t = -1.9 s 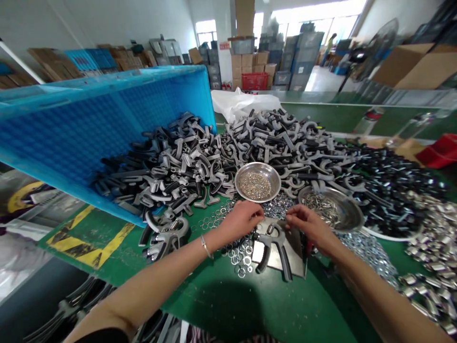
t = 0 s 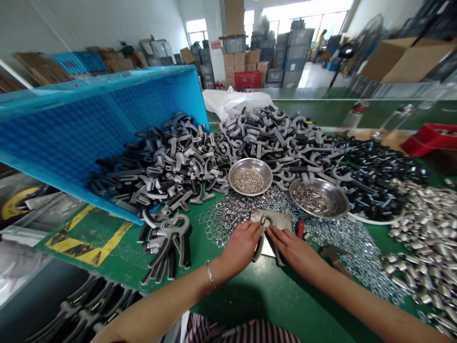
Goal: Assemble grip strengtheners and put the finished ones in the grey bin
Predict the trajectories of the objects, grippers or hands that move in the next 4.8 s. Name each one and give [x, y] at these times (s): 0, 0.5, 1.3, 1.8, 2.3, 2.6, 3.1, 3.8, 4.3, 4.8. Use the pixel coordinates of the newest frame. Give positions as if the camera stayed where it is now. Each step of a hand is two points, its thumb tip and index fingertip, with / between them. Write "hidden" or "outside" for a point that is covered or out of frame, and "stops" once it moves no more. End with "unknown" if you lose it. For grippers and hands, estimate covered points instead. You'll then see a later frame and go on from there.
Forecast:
grey and black grip strengthener: [267, 233] [263, 232] [264, 233] [264, 233] [267, 230] [267, 231] [268, 232] [268, 231] [270, 232] [191, 231]
claw hammer with wooden handle: [341, 269] [341, 269] [338, 264] [291, 230] [309, 237] [316, 241] [310, 242] [292, 209] [309, 235] [333, 272]
left hand: [258, 238]/[264, 227] [248, 185]/[248, 189] [243, 179]/[245, 180] [244, 197]/[246, 194] [267, 211]/[268, 213] [269, 209]/[268, 212] [269, 215]/[268, 216] [260, 223]/[258, 224] [258, 230]/[254, 226] [179, 226]/[181, 223]
right hand: [283, 243]/[265, 231] [283, 238]/[266, 227] [347, 287]/[342, 277] [301, 245]/[296, 252] [314, 246]/[305, 256] [318, 253]/[310, 263] [313, 253]/[305, 262] [294, 219]/[295, 232] unknown

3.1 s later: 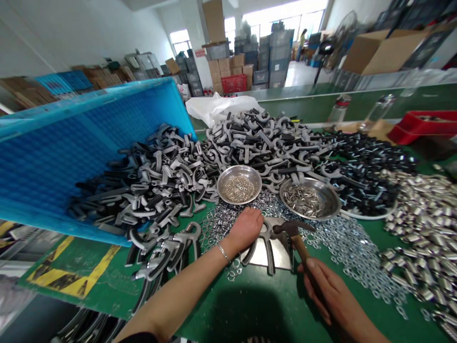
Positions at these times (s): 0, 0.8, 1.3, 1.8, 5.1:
grey and black grip strengthener: [263, 239] [262, 239] [264, 240] [180, 249] hidden
bunch of grip strengtheners: [167, 259] [167, 259] [167, 259] [167, 259] outside
claw hammer with wooden handle: [301, 251] [282, 216] [306, 243] [340, 283] [340, 283]
left hand: [261, 222]/[260, 222] [252, 232]/[250, 233] [251, 239]/[247, 236] [165, 246]/[167, 242] outside
right hand: [307, 261]/[300, 270] [284, 226]/[286, 239] unknown

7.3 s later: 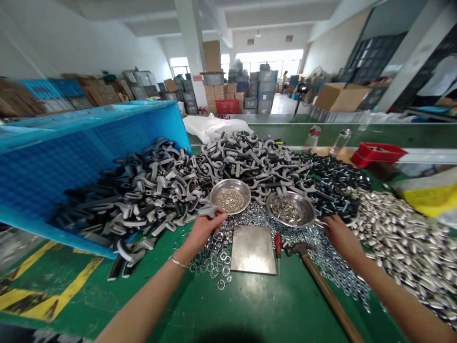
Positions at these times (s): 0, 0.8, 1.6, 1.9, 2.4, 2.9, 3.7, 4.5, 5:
grey and black T-shaped handle: [209, 212] [258, 226] [237, 255] [237, 262] [233, 264] [238, 258] [257, 290] [236, 245] [241, 255]
steel coil spring: hidden [327, 227] [260, 262] [263, 266] [272, 263] [268, 262] [261, 267] [232, 236] [237, 246]
left hand: [223, 215]/[222, 214] [256, 219]/[259, 220] [260, 262]/[260, 260] [259, 268]/[260, 265] [242, 276]/[247, 263] [245, 266]/[247, 246] [263, 306]/[266, 279] [237, 237]/[242, 239] [243, 247]/[249, 249]
right hand: [325, 225]/[321, 224] [323, 228]/[322, 228] [262, 253]/[264, 261] [265, 261]/[264, 265] [270, 264]/[269, 260] [266, 264]/[267, 259] [258, 267]/[257, 267] [252, 246]/[246, 246] [251, 267]/[247, 258]

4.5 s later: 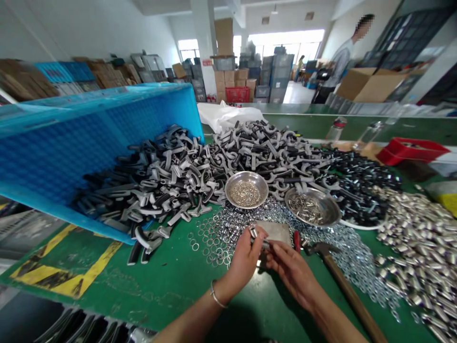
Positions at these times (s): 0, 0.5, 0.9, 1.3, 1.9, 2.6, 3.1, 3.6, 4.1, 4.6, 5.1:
grey and black T-shaped handle: [258, 243] [265, 254] [265, 255] [277, 256] [271, 266] [268, 259] [264, 266] [260, 268] [269, 280] [267, 272] [272, 246]
steel coil spring: [253, 232] [261, 244] [257, 237] [273, 235] [263, 241] [264, 248] [263, 256] [258, 254] [270, 275] [262, 261] [269, 251]
black adjusting screw knob: hidden hidden hidden hidden [292, 258] [279, 270] [278, 274] [275, 279] [280, 284] [278, 278] [273, 256]
left hand: [261, 235]/[264, 237] [269, 245]/[273, 247] [268, 236]/[267, 244] [287, 237]/[283, 249] [272, 242]/[276, 248] [273, 253]/[271, 257] [271, 258]/[268, 262] [267, 260]/[264, 266] [276, 272]/[276, 272] [267, 266]/[271, 268] [288, 234]/[284, 227]
right hand: [275, 245]/[268, 244] [275, 267]/[271, 257] [326, 229]/[318, 222] [339, 205]/[340, 201] [301, 262]/[297, 253] [287, 270]/[285, 277] [281, 267]/[276, 289] [272, 292]/[275, 288] [279, 280]/[276, 309] [278, 287]/[280, 300] [319, 289]/[314, 302]

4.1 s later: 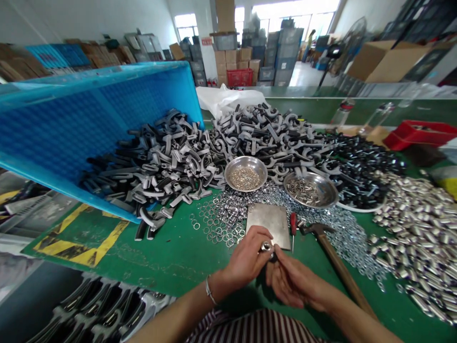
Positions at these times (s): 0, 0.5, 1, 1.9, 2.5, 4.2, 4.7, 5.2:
claw hammer with wooden handle: [337, 263] [337, 263] [337, 263] [337, 262] [330, 250] [317, 247] stops
grey and black T-shaped handle: [264, 251] [263, 244] [272, 225] [269, 223] [267, 223] [259, 223] [265, 220] [281, 268]
steel coil spring: [266, 247] [258, 235] [266, 228] [277, 216] [274, 216] hidden [281, 220] [281, 235]
black adjusting screw knob: [274, 255] [273, 250] [273, 234] [277, 232] [272, 231] hidden hidden hidden
grey and black forked handle: hidden hidden hidden hidden hidden hidden [232, 115] [257, 256]
left hand: [271, 244]/[271, 245] [263, 240]/[266, 242] [286, 214]/[282, 207] [274, 211]/[274, 210] [268, 216]/[265, 218] [227, 150]/[229, 151] [237, 121]/[233, 120] [260, 236]/[265, 243]
right hand: [274, 251]/[270, 276] [272, 256]/[273, 268] [311, 260]/[306, 271] [338, 263]/[334, 267] [327, 264]/[325, 269] [276, 223]/[272, 223] [279, 219]/[276, 219] [277, 243]/[281, 250]

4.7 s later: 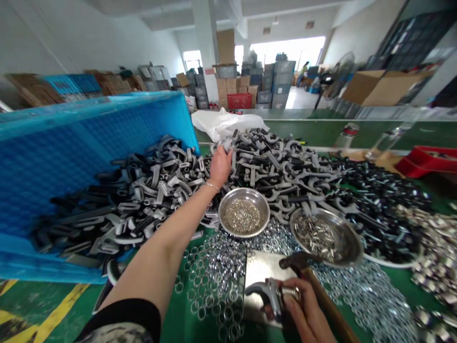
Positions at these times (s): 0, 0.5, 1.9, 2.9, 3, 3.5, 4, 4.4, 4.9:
claw hammer with wooden handle: [323, 298] [323, 298] [323, 298] [323, 298] outside [299, 339] [311, 317] [322, 319] [325, 342]
grey and black T-shaped handle: [267, 294] outside [270, 320] [267, 309] [267, 309] [262, 317] [262, 311] [267, 311] [270, 315]
steel coil spring: [290, 293] [292, 336] hidden hidden hidden hidden hidden hidden hidden
black adjusting screw knob: hidden hidden [292, 328] [284, 322] [284, 322] [279, 327] [278, 323] [280, 324] [281, 331]
grey and black forked handle: [226, 146] outside [271, 280] [262, 283] [262, 283] [254, 287] [263, 287] [269, 289] [279, 302]
left hand: [231, 152]/[227, 151] [261, 338]/[268, 338] [283, 295]/[272, 283] [302, 239]/[305, 237] [281, 251]/[284, 250] [242, 269]/[249, 267] [265, 284]/[262, 285] [269, 292]/[268, 292] [267, 310]/[257, 260]
right hand: [287, 293]/[282, 287] outside [320, 259]/[314, 256] [320, 257]/[316, 259] [302, 279]/[302, 285] [283, 274]/[283, 280] [297, 287]/[303, 278] [316, 306]/[314, 301] [311, 331]/[307, 324]

